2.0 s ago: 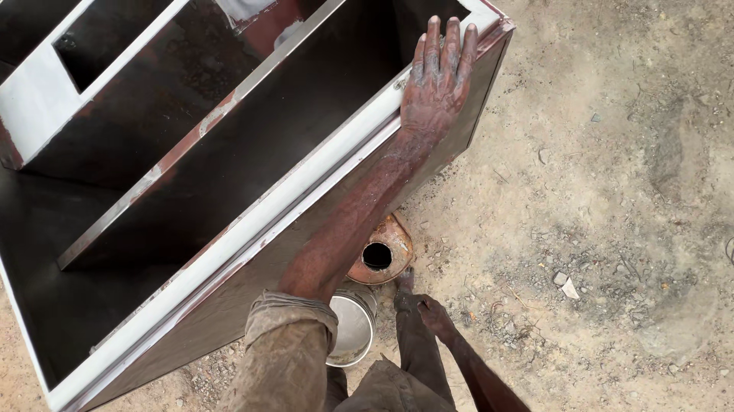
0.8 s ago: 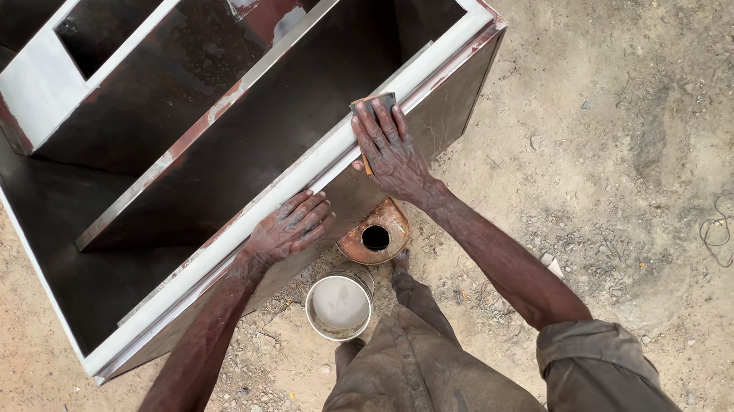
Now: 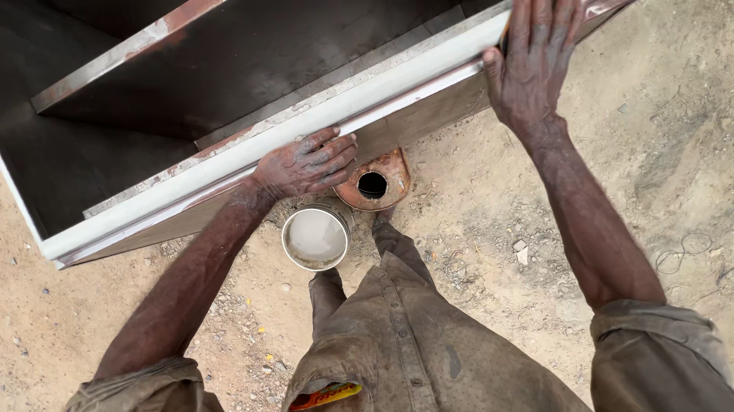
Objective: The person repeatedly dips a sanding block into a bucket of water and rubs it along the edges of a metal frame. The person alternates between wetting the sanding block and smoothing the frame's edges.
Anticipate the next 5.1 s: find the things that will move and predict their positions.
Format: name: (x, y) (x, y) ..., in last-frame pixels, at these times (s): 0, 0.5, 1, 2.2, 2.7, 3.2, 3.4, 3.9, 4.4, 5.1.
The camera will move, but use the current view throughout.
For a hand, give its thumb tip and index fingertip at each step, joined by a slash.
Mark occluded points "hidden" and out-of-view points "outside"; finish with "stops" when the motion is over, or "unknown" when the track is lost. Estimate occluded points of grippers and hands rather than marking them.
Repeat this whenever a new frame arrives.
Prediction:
dark sanding block with orange backing: (512, 29) (444, 36) (158, 173) (170, 201) (175, 208) (224, 159) (200, 170) (211, 153) (526, 21) (499, 40)
small wet grey rag: hidden (291, 243) (276, 315) (273, 294) (273, 290) (262, 302) (268, 284) (265, 245) hidden hidden
left hand: (332, 177)/(351, 161) (303, 244)/(297, 229) (271, 305)/(272, 298) (266, 287)/(267, 278) (266, 284)/(267, 274) (255, 293)/(258, 283) (263, 277)/(265, 266) (277, 243)/(274, 229) (344, 185)/(366, 172) (343, 176)/(364, 169)
right hand: (468, 67)/(498, 11) (410, 87)/(434, 22) (188, 198)/(147, 165) (177, 208)/(148, 175) (179, 209)/(151, 180) (214, 175)/(218, 126) (219, 185)/(211, 144) (234, 184)/(226, 136) (473, 53)/outside (550, 21)/(579, 4)

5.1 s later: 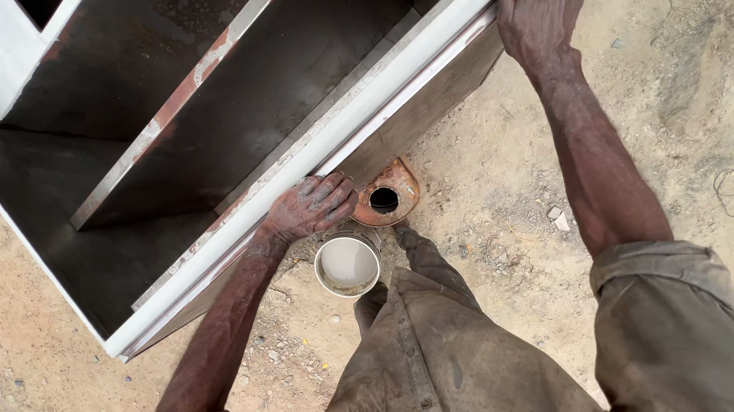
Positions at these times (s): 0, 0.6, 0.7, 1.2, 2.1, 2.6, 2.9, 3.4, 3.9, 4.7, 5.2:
dark sanding block with orange backing: (436, 41) (421, 63) (428, 54) (470, 5) (442, 59) (426, 69) (266, 184) (207, 244) (201, 257) (241, 216) (300, 151)
small wet grey rag: hidden hidden hidden hidden hidden hidden (351, 305) (332, 332) (323, 332) (317, 338) (315, 322)
left hand: (337, 207)/(353, 195) (336, 206)/(353, 193) (334, 207)/(351, 193) (334, 206)/(349, 194) (346, 199)/(359, 188) (359, 244)/(362, 228) (356, 300)/(349, 293) (336, 326)/(329, 319) (329, 324)/(321, 317) (320, 333)/(314, 324) (321, 319)/(316, 307)
right hand: (480, 4)/outside (424, 70)/(448, 6) (471, 26)/(479, 10) (442, 14)/outside (418, 97)/(436, 33) (415, 116)/(378, 84) (300, 205)/(256, 196) (220, 259)/(181, 259) (215, 263)/(168, 274) (229, 240)/(208, 201) (288, 182)/(284, 121)

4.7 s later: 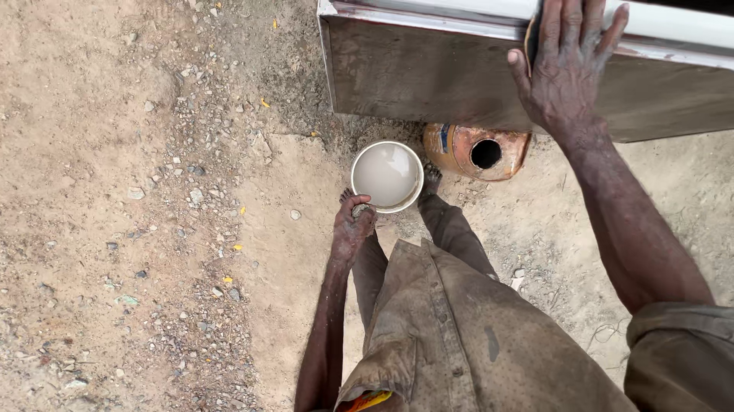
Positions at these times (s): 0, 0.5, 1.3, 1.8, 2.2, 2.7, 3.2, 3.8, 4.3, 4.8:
dark sanding block with orange backing: (536, 34) (634, 43) hidden hidden hidden outside (615, 69) (439, 45) (402, 37) outside
small wet grey rag: (364, 213) (388, 197) hidden hidden hidden hidden hidden (340, 199) (328, 184) (340, 173)
left hand: (374, 211)/(370, 198) (399, 199)/(398, 186) (530, 124)/(555, 130) (540, 119)/(564, 119) (554, 116)/(579, 113) (557, 117)/(577, 115) (544, 132)/(571, 124) (346, 201)/(346, 183) (338, 182)/(334, 162) (349, 175)/(344, 157)
right hand: (482, 43)/outside (592, 55)/(648, 6) unknown

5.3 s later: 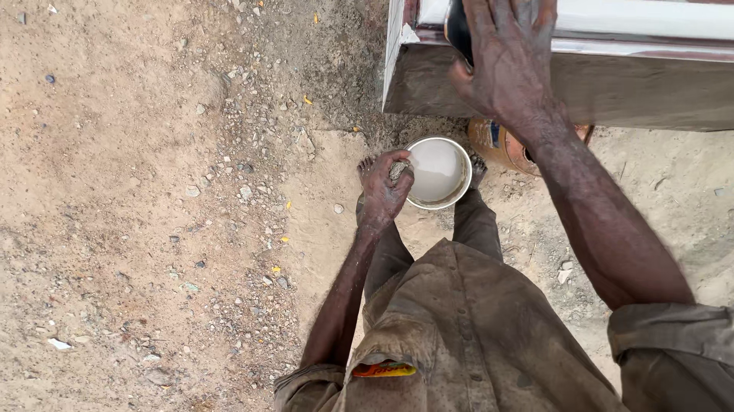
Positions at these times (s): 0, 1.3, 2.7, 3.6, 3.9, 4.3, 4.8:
dark sanding block with orange backing: (461, 30) (603, 56) outside outside outside outside (488, 33)
small wet grey rag: (398, 172) (534, 165) hidden hidden hidden hidden (433, 197)
left hand: (404, 174)/(400, 156) (545, 169)/(557, 151) (633, 135)/(663, 134) (630, 133)/(659, 133) (634, 136)/(667, 134) (648, 133)/(675, 134) (444, 203)/(442, 183)
right hand: (468, 70)/outside (573, 98)/(632, 21) outside outside unknown

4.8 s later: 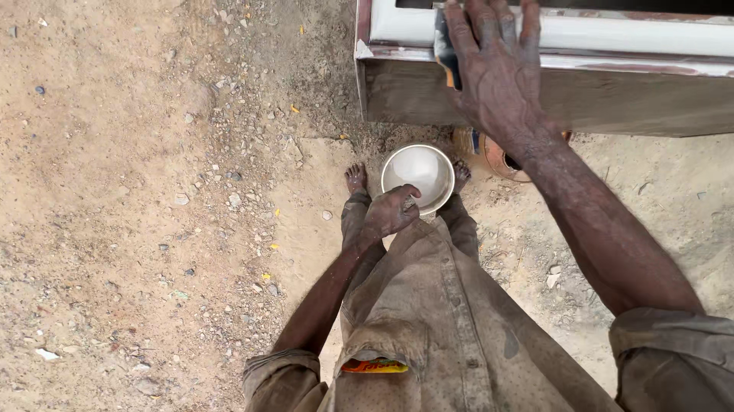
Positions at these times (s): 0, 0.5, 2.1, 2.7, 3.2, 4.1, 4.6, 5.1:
dark sanding block with orange backing: (450, 48) (520, 57) hidden outside (694, 99) (398, 71) (405, 59) (480, 72)
small wet grey rag: (409, 205) (377, 183) hidden hidden hidden (410, 212) (402, 204) (403, 209)
left hand: (420, 210)/(419, 191) (393, 186)/(392, 168) (591, 147)/(630, 139) (604, 131)/(631, 129) (594, 131)/(623, 128) (419, 202)/(417, 193) (409, 195)/(407, 185) (409, 198)/(409, 187)
right hand: (458, 88)/(462, 8) (482, 69)/outside unknown

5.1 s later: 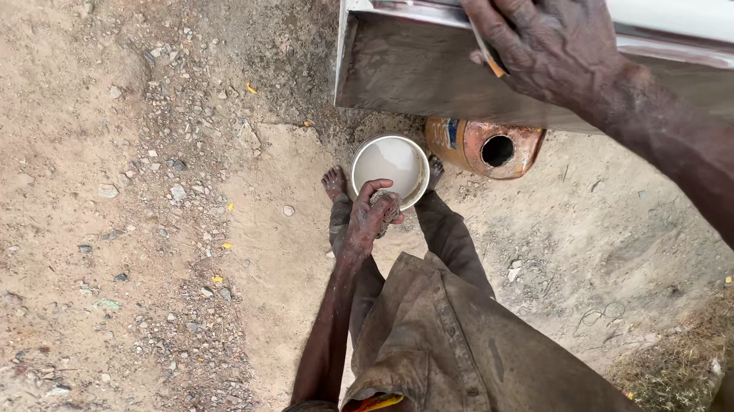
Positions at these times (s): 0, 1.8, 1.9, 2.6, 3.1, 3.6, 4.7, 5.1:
dark sanding block with orange backing: (491, 53) hidden outside (712, 72) (590, 60) (499, 50) (397, 175) (396, 171)
small wet grey rag: (385, 207) (468, 199) (473, 202) (469, 205) (386, 215) (319, 225) (384, 178) hidden
left hand: (392, 195)/(391, 182) (482, 194)/(474, 183) (484, 197)/(478, 185) (482, 199)/(474, 187) (399, 210)/(393, 195) (325, 213)/(322, 202) (396, 173)/(386, 166) (382, 167)/(395, 157)
right hand: (466, 54)/outside outside outside outside (540, 76)/(612, 29) (445, 62)/(479, 3) (388, 171)/(390, 162) (389, 161)/(387, 151)

